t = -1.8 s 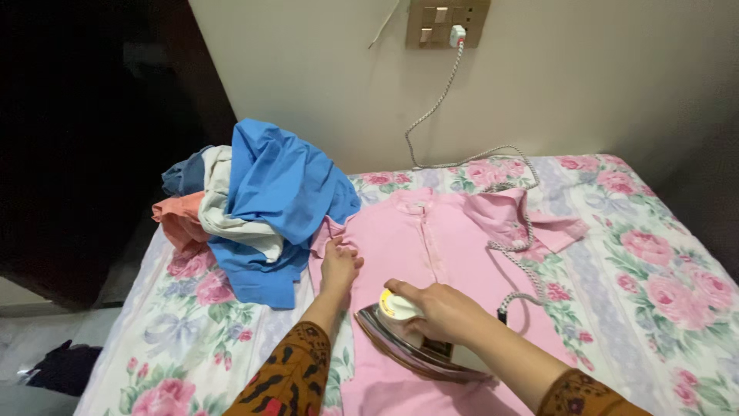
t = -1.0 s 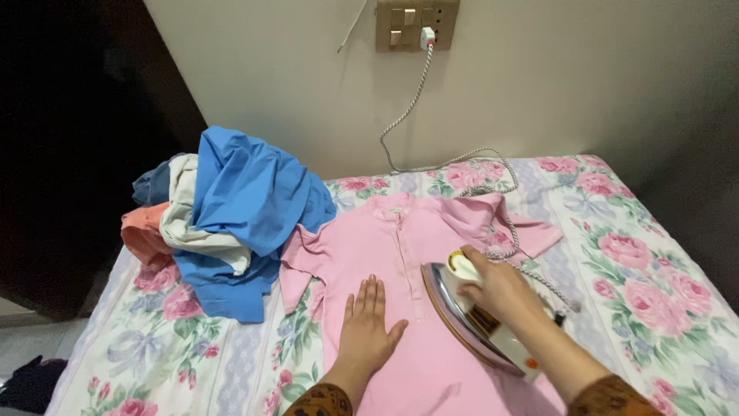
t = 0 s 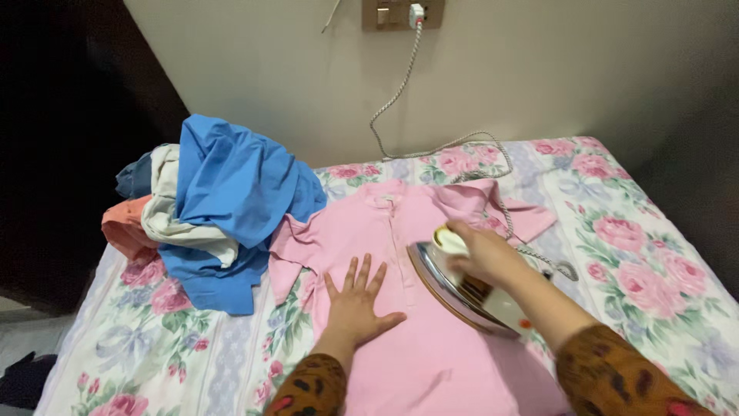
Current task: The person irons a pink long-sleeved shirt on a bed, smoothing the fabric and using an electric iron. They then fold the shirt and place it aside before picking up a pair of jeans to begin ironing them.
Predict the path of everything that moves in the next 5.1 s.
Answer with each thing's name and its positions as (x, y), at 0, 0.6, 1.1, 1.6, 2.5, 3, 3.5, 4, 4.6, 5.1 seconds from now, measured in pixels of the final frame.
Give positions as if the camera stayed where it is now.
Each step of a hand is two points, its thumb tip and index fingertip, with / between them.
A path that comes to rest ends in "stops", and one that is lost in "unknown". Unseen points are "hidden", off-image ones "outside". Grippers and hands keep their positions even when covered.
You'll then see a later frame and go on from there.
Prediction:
cream and chrome electric iron: (468, 284) (414, 332) (417, 313) (505, 302) (604, 228) (671, 247) (680, 256) stops
pink shirt: (416, 300) (416, 300) (416, 300) (416, 300) (416, 300) (416, 300) (428, 288) (393, 308) (400, 276) (425, 209)
left hand: (402, 321)/(382, 265) (331, 260)/(336, 250) (346, 256)/(339, 253) (415, 306)/(396, 270) (417, 316)/(405, 275) (440, 285)/(420, 270) (458, 248)/(449, 239) (350, 247)/(342, 238) (310, 207)/(307, 201) (277, 244)/(278, 214)
right hand: (451, 264)/(450, 223) (408, 333)/(373, 294) (396, 288)/(396, 244) (482, 280)/(488, 235) (597, 208)/(621, 172) (677, 267)/outside (630, 313)/(658, 306) (462, 326)/(456, 308) (525, 209)/(519, 206) (575, 219)/(570, 232)

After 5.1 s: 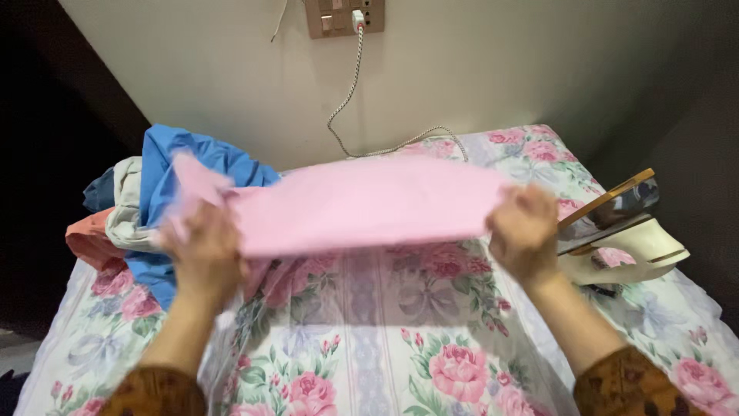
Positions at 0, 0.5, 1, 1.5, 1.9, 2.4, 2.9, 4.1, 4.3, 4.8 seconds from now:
cream and chrome electric iron: (618, 233) (618, 233) (618, 233) (618, 233) (618, 233) (618, 233) (618, 233) (577, 222) (501, 266) (441, 257)
pink shirt: (352, 210) (350, 290) (366, 304) (355, 293) (346, 301) stops
left hand: (235, 252)/(234, 224) (275, 379)/(277, 356) (308, 264)/(307, 239) (287, 242)/(274, 219) (315, 336)/(310, 282) (339, 326)/(333, 287) (378, 374)/(373, 312) (388, 318)/(351, 283) (390, 331)/(346, 289) (399, 348)/(345, 292)
right hand: (499, 209)/(495, 221) (504, 354)/(496, 344) (438, 220)/(450, 196) (445, 213)/(464, 195) (424, 255)/(429, 231) (437, 284)/(441, 263) (470, 292)/(504, 292) (573, 227)/(596, 217) (481, 276)/(500, 247) (410, 255)/(432, 230)

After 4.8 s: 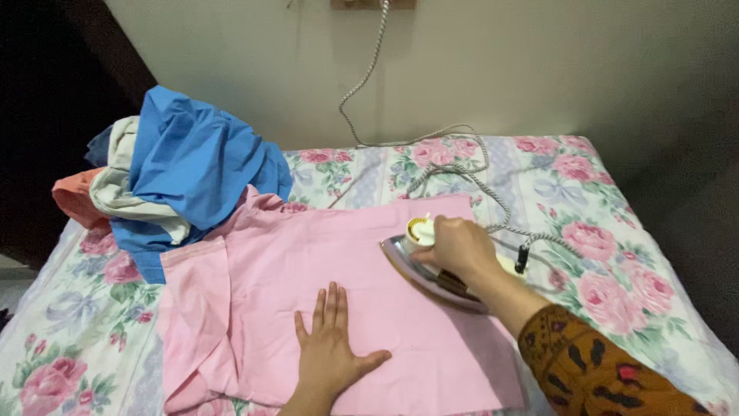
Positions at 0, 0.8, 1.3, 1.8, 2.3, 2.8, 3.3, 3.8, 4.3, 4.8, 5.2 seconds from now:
cream and chrome electric iron: (448, 268) (436, 216) (451, 284) (457, 382) (438, 304) (401, 221) (391, 210) (391, 280) (379, 382) (349, 259) (336, 220)
left hand: (386, 358)/(338, 288) (388, 359)/(336, 286) (360, 326)/(329, 291) (335, 313)/(328, 294) outside/(448, 405) (482, 368)/(485, 319) (486, 364)/(488, 312) (470, 412)/(477, 362) outside (407, 385)/(407, 325) (410, 383)/(409, 327)
right hand: (413, 260)/(442, 236) (408, 209)/(437, 192) (428, 293)/(444, 257) (447, 402)/(463, 353) (410, 316)/(434, 277) (372, 227)/(390, 201) (359, 217)/(378, 189) (370, 292)/(388, 255) (361, 402)/(383, 355) (325, 265)/(348, 230) (308, 220)/(335, 197)

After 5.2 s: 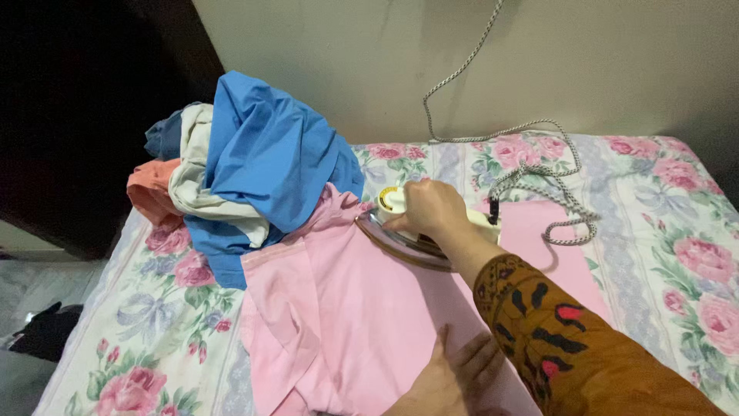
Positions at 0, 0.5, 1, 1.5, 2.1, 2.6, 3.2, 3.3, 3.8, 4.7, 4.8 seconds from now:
cream and chrome electric iron: (425, 232) (438, 275) outside (524, 313) (516, 234) (530, 269) (561, 251) (561, 243) (569, 269) (539, 252) (548, 276)
left hand: (501, 414)/(496, 351) (427, 356)/(425, 364) (383, 286)/(391, 302) (424, 317)/(412, 296) (470, 345)/(430, 287) (474, 354)/(428, 287) (477, 357)/(431, 283) (477, 358)/(430, 283) stops
right hand: (388, 230)/(415, 204) (413, 285)/(431, 246) outside/(502, 397) (486, 317)/(520, 279) (481, 230)/(516, 201) (500, 272)/(524, 238) (533, 210)/(606, 163) (534, 204)/(602, 153) (544, 230)/(577, 195) (510, 219)/(533, 180) (514, 243)/(534, 209)

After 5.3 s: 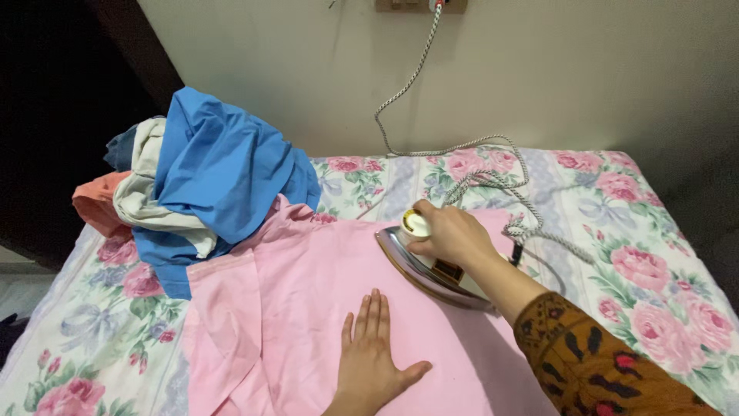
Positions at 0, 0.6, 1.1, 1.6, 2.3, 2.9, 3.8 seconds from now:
cream and chrome electric iron: (439, 263) (402, 253) (499, 401) (473, 286) (433, 335) (426, 367) (384, 401)
pink shirt: (364, 318) (364, 318) (364, 318) (364, 318) (364, 318) (364, 318) (364, 343)
left hand: (427, 366)/(378, 297) (406, 347)/(362, 296) (344, 317)/(323, 292) (339, 324)/(330, 293) (330, 323)/(321, 299) (313, 327)/(290, 293) (211, 406)/outside
right hand: (411, 249)/(419, 211) (374, 250)/(368, 208) outside/(461, 359) (443, 276)/(447, 231) (404, 338)/(396, 289) (402, 376)/(384, 314) outside/(332, 357)

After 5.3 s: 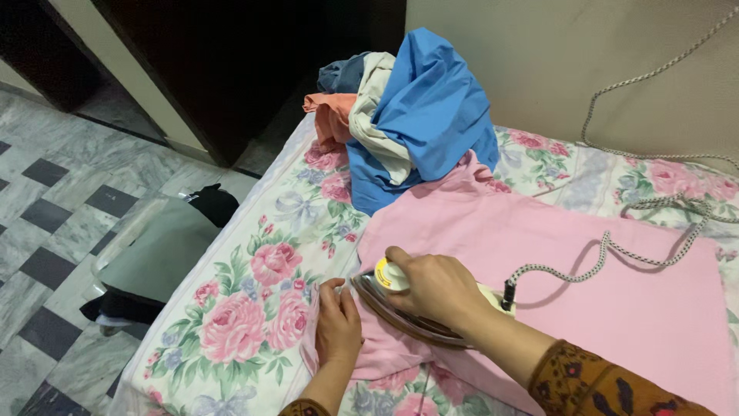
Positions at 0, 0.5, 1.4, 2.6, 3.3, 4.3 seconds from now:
cream and chrome electric iron: (425, 305) (410, 300) (454, 294) (472, 277) (459, 299) (448, 327)
pink shirt: (508, 289) (522, 304) (504, 288) (510, 290) (513, 299) (509, 306)
left hand: (346, 290)/(339, 283) (337, 289)/(332, 284) (358, 259)/(347, 262) (370, 266)/(352, 259) (361, 264)/(348, 257) (332, 258)/(328, 254)
right hand: (385, 295)/(392, 260) (375, 291)/(380, 252) (422, 287)/(428, 242) (443, 261)/(455, 228) (429, 290)/(435, 251) (413, 314)/(421, 279)

